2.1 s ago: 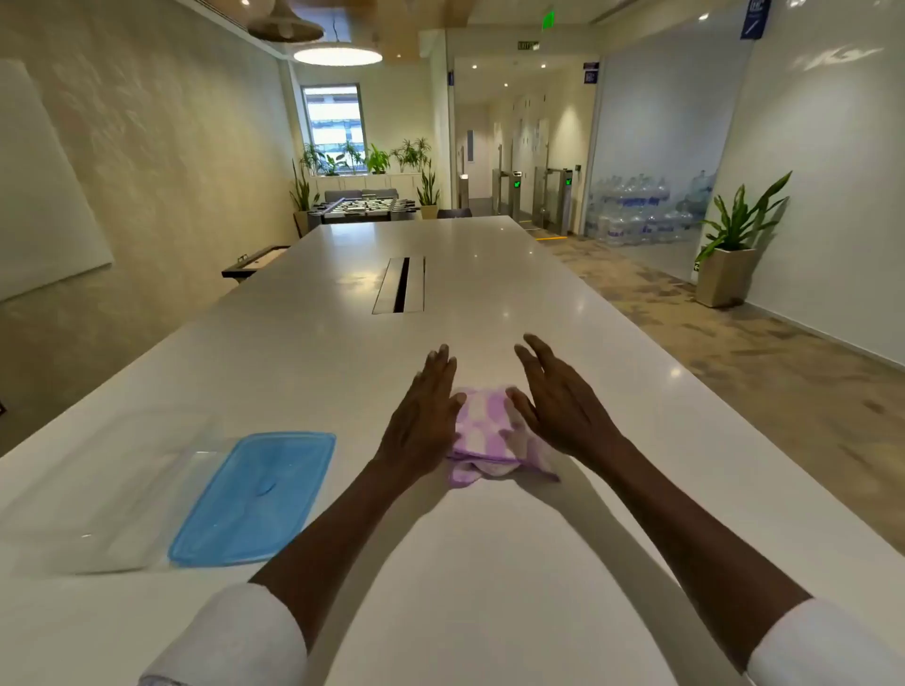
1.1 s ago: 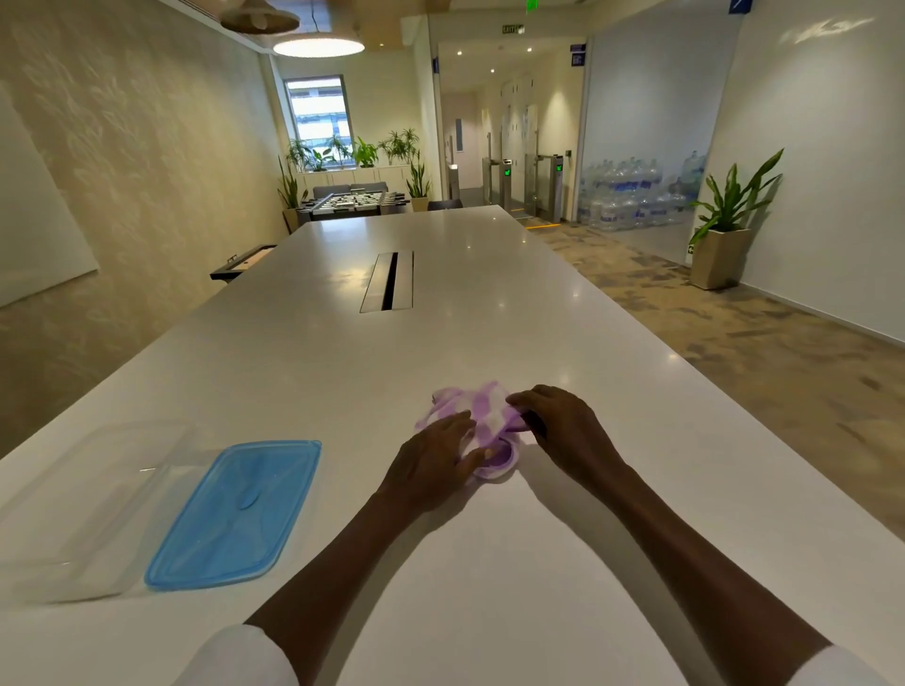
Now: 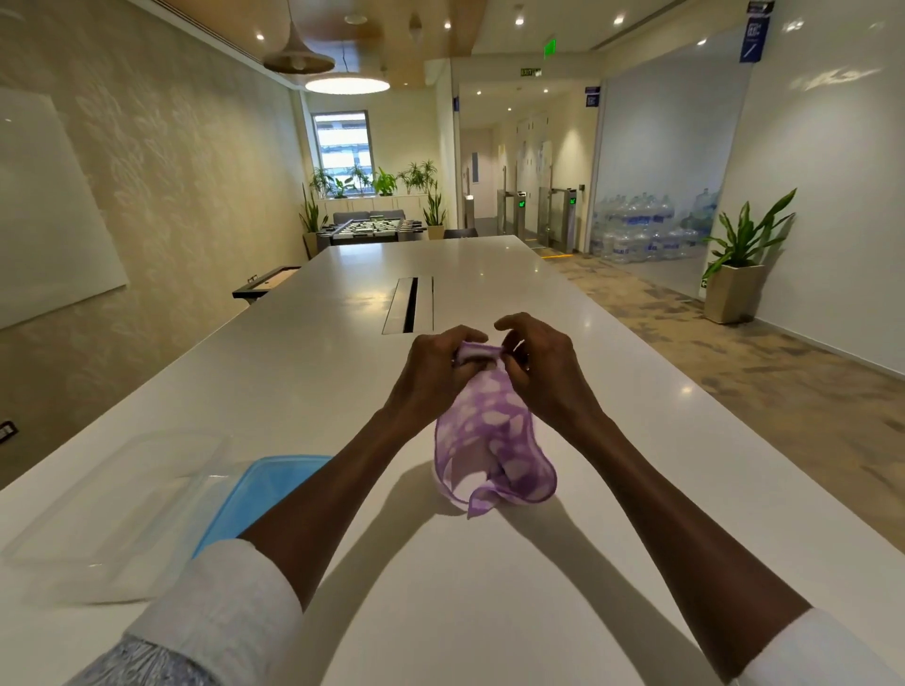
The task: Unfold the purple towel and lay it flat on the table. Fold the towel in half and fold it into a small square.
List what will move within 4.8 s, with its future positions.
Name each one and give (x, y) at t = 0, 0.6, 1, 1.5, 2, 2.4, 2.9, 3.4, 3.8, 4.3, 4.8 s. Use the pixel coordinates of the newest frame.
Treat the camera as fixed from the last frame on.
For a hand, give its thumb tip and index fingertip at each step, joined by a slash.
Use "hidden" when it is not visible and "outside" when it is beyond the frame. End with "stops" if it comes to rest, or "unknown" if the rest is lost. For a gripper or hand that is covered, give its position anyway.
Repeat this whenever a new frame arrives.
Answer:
purple and white patterned towel: (489, 431) (490, 433) (504, 398) (476, 371) (478, 372) (475, 442) (468, 453) (470, 462) (470, 462) (465, 459) (473, 455)
left hand: (491, 356)/(485, 337) (479, 375)/(474, 371) (417, 393)/(418, 385) (360, 259)/(353, 241) (355, 195)/(349, 184) (393, 312)/(389, 308) (403, 354)/(393, 344) (458, 432)/(450, 436) (469, 533)/(471, 521) (480, 550)/(477, 544) (418, 495)/(428, 489)
right hand: (499, 351)/(498, 323) (498, 344)/(496, 335) (547, 302)/(539, 296) (580, 227)/(574, 218) (578, 178)/(572, 178) (537, 302)/(545, 303) (503, 362)/(514, 337) (496, 431)/(495, 422) (501, 549)/(495, 539) (502, 540)/(504, 540) (550, 483)/(538, 475)

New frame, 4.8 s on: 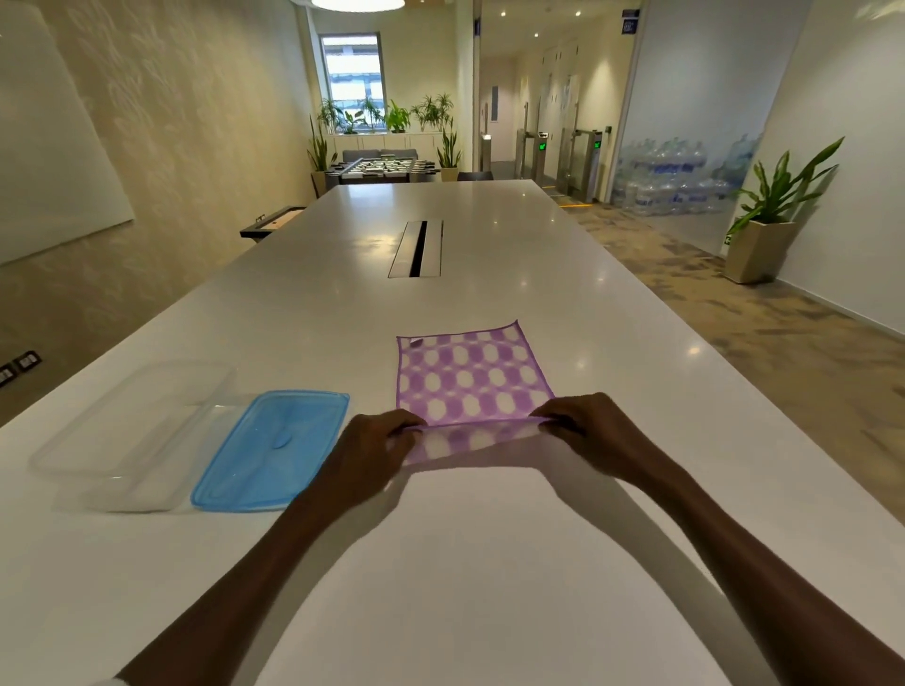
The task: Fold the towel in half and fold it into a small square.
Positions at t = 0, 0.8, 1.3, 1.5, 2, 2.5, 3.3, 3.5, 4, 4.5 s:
purple and white patterned towel: (470, 396) (485, 423) (473, 426) (474, 430) (475, 429) (471, 429) (471, 429) (471, 429) (475, 431) (469, 436)
left hand: (414, 431)/(425, 426) (367, 372)/(379, 377) (392, 371)/(397, 375) (393, 381)/(397, 386) (399, 381)/(386, 375) (455, 404)/(443, 380) (464, 440)/(450, 411) (467, 442)/(451, 411) (484, 443)/(452, 412) (487, 354)/(484, 382)
right hand: (544, 425)/(533, 418) (589, 366)/(573, 369) (534, 366)/(533, 373) (531, 377)/(530, 384) (528, 369)/(536, 369) (468, 406)/(473, 380) (481, 435)/(490, 405) (506, 438)/(533, 419) (562, 443)/(578, 448) (515, 389)/(517, 393)

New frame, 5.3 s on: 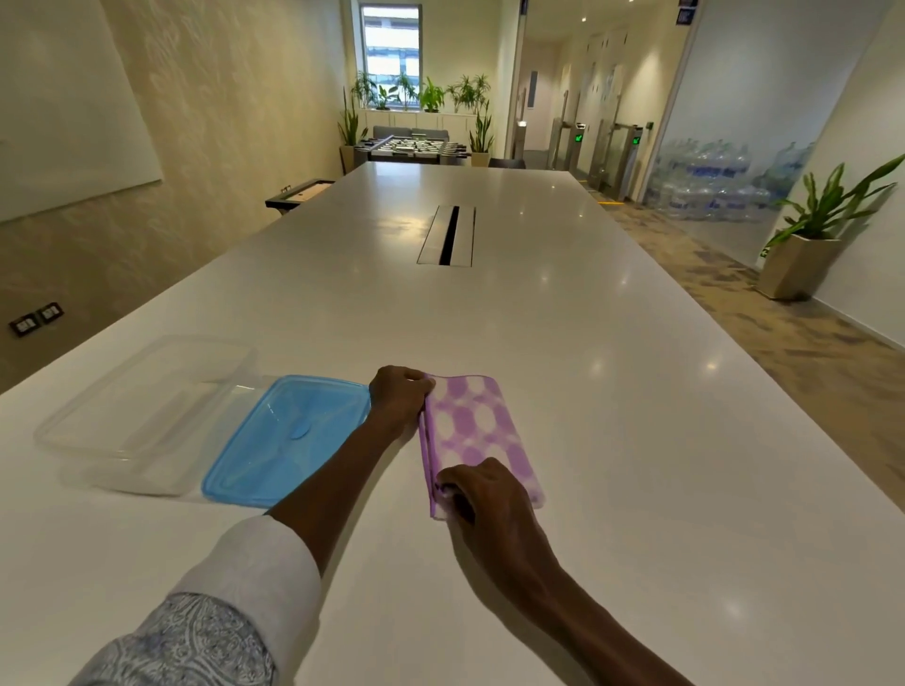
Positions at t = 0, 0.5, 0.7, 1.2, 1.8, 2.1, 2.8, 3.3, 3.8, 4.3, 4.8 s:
purple and white patterned towel: (475, 436) (474, 437) (472, 449) (472, 449) (472, 449) (472, 449) (474, 437) (489, 449) (505, 458) (516, 475) (500, 468)
left hand: (436, 383)/(428, 383) (424, 387)/(417, 370) (474, 370)/(481, 360) (492, 410)/(494, 383) (492, 392)/(493, 379) (490, 403)/(497, 412) (497, 495)/(507, 452) (489, 491)/(512, 467) (465, 469)/(479, 458) (467, 440)/(489, 450) (453, 424)/(456, 457)
right hand: (446, 501)/(444, 494) (454, 498)/(451, 517) (450, 462)/(461, 441) (432, 482)/(441, 447) (437, 470)/(442, 435) (501, 465)/(522, 440) (534, 460)/(527, 461) (528, 473)/(519, 447) (559, 467)/(545, 470) (576, 437)/(562, 461) (538, 415)/(557, 450)

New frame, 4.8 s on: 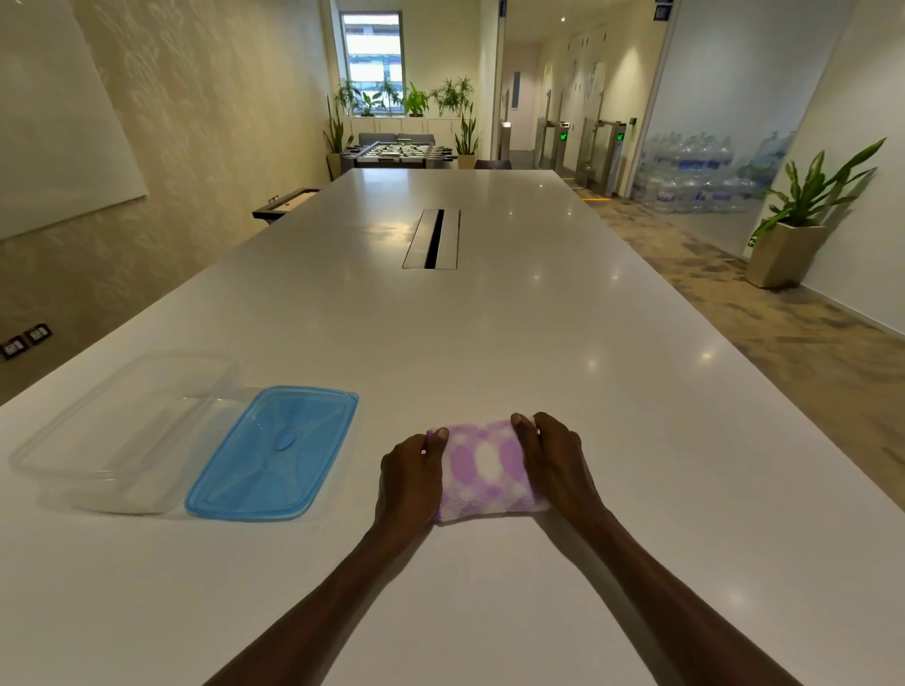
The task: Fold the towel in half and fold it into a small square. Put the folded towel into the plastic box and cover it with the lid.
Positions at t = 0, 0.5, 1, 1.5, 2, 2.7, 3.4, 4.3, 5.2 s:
purple and white patterned towel: (484, 470) (483, 475) (478, 474) (478, 474) (478, 474) (478, 474) (466, 477) (485, 452) (411, 411)
left hand: (436, 427)/(440, 460) (433, 429)/(427, 439) (441, 429)/(417, 414) (474, 454)/(458, 424) (472, 459)/(445, 430) (483, 470)/(436, 414) (411, 444)/(407, 438) (467, 438)/(453, 426) (390, 387)/(376, 372)
right hand: (521, 414)/(540, 449) (513, 424)/(531, 453) (513, 417)/(529, 411) (478, 462)/(470, 428) (479, 462)/(467, 443) (501, 434)/(497, 415) (507, 479)/(516, 475) (505, 443)/(498, 461) (433, 409)/(434, 414)

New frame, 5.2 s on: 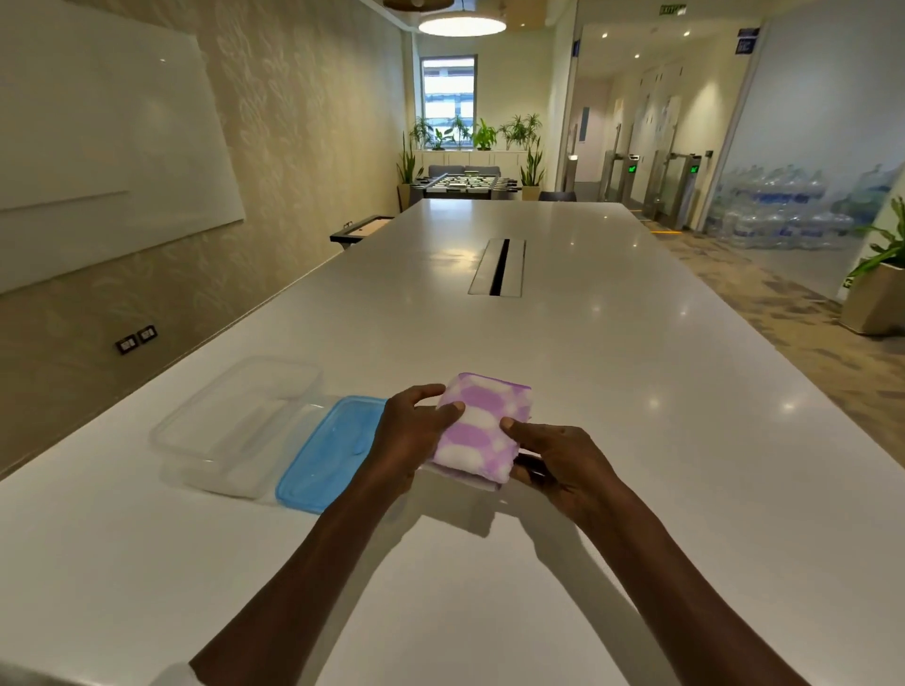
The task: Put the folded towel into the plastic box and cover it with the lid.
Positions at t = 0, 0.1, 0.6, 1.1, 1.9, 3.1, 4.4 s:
purple and white patterned towel: (481, 429) (451, 415) (309, 372) (256, 408) (241, 435) (255, 426) (255, 426)
blue plastic lid: (334, 450) (334, 450) (334, 450) (334, 450) (334, 450) (350, 456) (462, 427)
left hand: (462, 404)/(448, 390) (429, 392)/(418, 377) (277, 351)/(272, 352) (218, 362)/(225, 376) (219, 368)/(224, 379) (321, 359)/(332, 372) (419, 410)/(418, 402)
right hand: (502, 428)/(501, 434) (469, 415)/(472, 416) (311, 365)/(351, 348) (261, 378)/(281, 359) (229, 449)/(239, 417) (387, 442)/(392, 436) (513, 429)/(529, 399)

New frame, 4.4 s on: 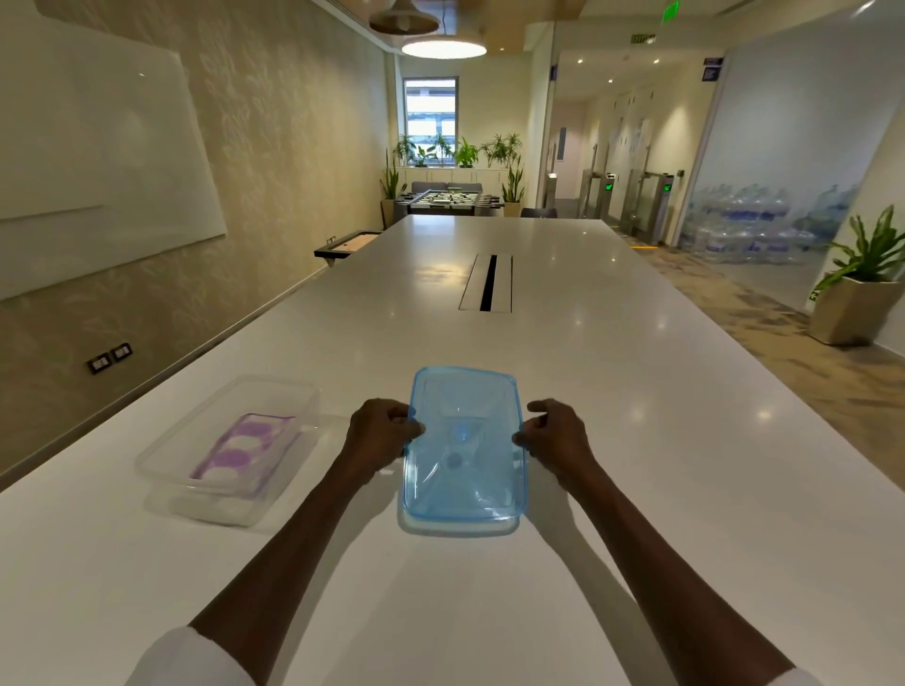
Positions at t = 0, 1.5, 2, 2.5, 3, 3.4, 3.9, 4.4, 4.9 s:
blue plastic lid: (464, 446) (450, 401) (335, 400) (240, 413) (235, 423) (238, 425) (240, 426) (245, 428) (247, 430)
left hand: (421, 429)/(419, 421) (399, 378)/(406, 387) (286, 378)/(283, 381) (184, 389)/(185, 398) (172, 399)/(176, 416) (177, 404)/(179, 425) (182, 408)/(189, 429) (232, 368)/(223, 391) (248, 371)/(240, 385)
right hand: (516, 446)/(529, 416) (502, 407)/(498, 404) (380, 402)/(397, 416) (281, 411)/(303, 421) (275, 418)/(303, 429) (275, 415)/(300, 435) (280, 411)/(294, 436) (282, 415)/(293, 439) (282, 415)/(288, 443)

